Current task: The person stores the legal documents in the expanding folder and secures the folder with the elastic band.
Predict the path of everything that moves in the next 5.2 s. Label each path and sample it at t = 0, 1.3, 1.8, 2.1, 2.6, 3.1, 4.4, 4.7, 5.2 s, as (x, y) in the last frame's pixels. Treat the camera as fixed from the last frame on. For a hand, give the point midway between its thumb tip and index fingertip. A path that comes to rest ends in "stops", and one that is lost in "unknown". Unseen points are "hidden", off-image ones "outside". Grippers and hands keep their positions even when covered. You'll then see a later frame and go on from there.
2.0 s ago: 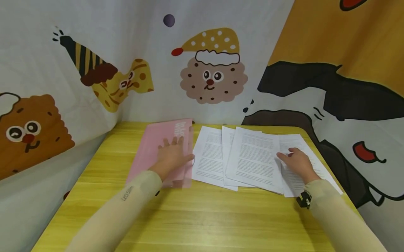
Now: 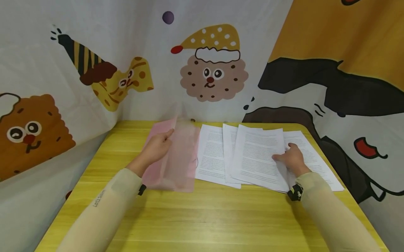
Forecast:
printed white document: (259, 157) (256, 158) (254, 160) (255, 159) (241, 147) (220, 155) (194, 155) (192, 155) (187, 155)
right hand: (285, 151) (284, 144) (273, 151) (273, 151) (259, 138) (234, 142) (213, 145) (213, 148) (207, 149)

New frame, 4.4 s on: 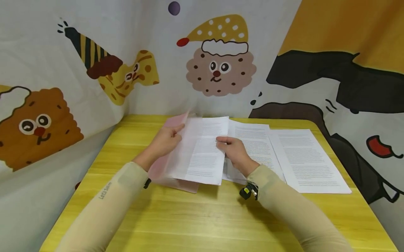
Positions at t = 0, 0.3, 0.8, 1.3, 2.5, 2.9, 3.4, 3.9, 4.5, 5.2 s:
pink expanding folder: (174, 155) (173, 155) (173, 155) (175, 155) (181, 158) (183, 158) (185, 158) (188, 146) (187, 155) (187, 156)
printed white document: (199, 150) (197, 150) (192, 150) (190, 147) (196, 151) (195, 151) (198, 149) (203, 143) (198, 151) (198, 152)
left hand: (183, 129) (182, 129) (183, 130) (183, 130) (190, 132) (192, 131) (191, 131) (198, 128) (191, 132) (192, 132)
right hand: (218, 141) (218, 143) (212, 145) (209, 146) (210, 146) (206, 151) (212, 151) (212, 146) (216, 141) (217, 146)

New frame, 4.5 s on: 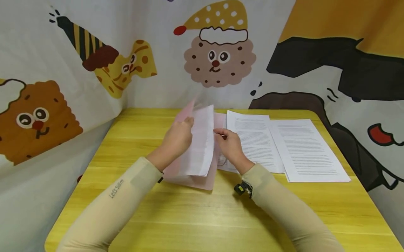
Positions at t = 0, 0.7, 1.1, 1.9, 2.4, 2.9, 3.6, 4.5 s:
pink expanding folder: (186, 147) (186, 148) (186, 147) (184, 147) (183, 148) (183, 145) (175, 146) (172, 146)
printed white document: (198, 142) (198, 144) (197, 144) (195, 144) (195, 144) (196, 154) (190, 149) (186, 147)
left hand: (190, 123) (192, 124) (193, 125) (188, 125) (191, 127) (199, 130) (185, 128) (183, 129)
right hand: (216, 132) (216, 137) (213, 140) (210, 138) (207, 143) (201, 144) (280, 130) (328, 155)

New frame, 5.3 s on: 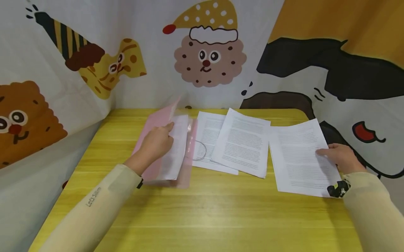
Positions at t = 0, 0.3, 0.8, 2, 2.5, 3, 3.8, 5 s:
printed white document: (176, 148) (176, 148) (175, 148) (170, 140) (173, 139) (173, 140) (177, 144) (179, 143)
printed white document: (302, 158) (296, 162) (295, 160) (312, 149) (248, 143) (234, 142) (212, 153) (201, 150)
left hand: (171, 129) (170, 129) (170, 128) (155, 122) (161, 121) (165, 122) (170, 124) (175, 123)
right hand: (326, 153) (319, 158) (317, 156) (336, 139) (269, 131) (252, 129) (229, 139) (220, 140)

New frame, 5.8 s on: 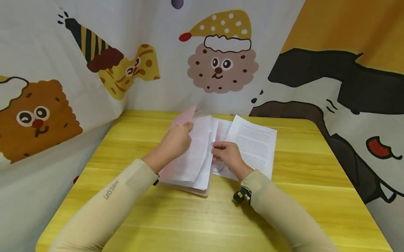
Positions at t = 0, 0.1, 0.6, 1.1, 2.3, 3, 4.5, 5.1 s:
pink expanding folder: (183, 152) (183, 152) (182, 151) (181, 151) (178, 154) (173, 157) (177, 154) (179, 154)
printed white document: (252, 146) (252, 146) (252, 146) (249, 150) (263, 141) (244, 145) (211, 158) (206, 162)
left hand: (190, 129) (190, 129) (188, 130) (194, 135) (183, 131) (179, 135) (187, 132) (187, 131)
right hand: (212, 148) (209, 147) (211, 145) (281, 140) (281, 131) (256, 138) (221, 152) (214, 152)

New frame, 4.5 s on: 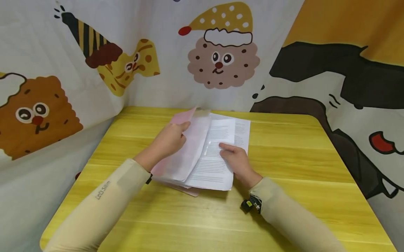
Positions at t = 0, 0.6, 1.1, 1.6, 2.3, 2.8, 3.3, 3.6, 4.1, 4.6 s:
printed white document: (211, 154) (207, 157) (202, 159) hidden hidden hidden hidden hidden hidden hidden
printed white document: (240, 139) (240, 139) (240, 139) (240, 139) (223, 144) (220, 142) (224, 143) (234, 145) (258, 145) (251, 146)
left hand: (187, 128) (188, 127) (192, 127) (194, 131) (202, 139) (200, 138) (199, 136) (198, 136) stops
right hand: (222, 148) (215, 148) (209, 149) unknown

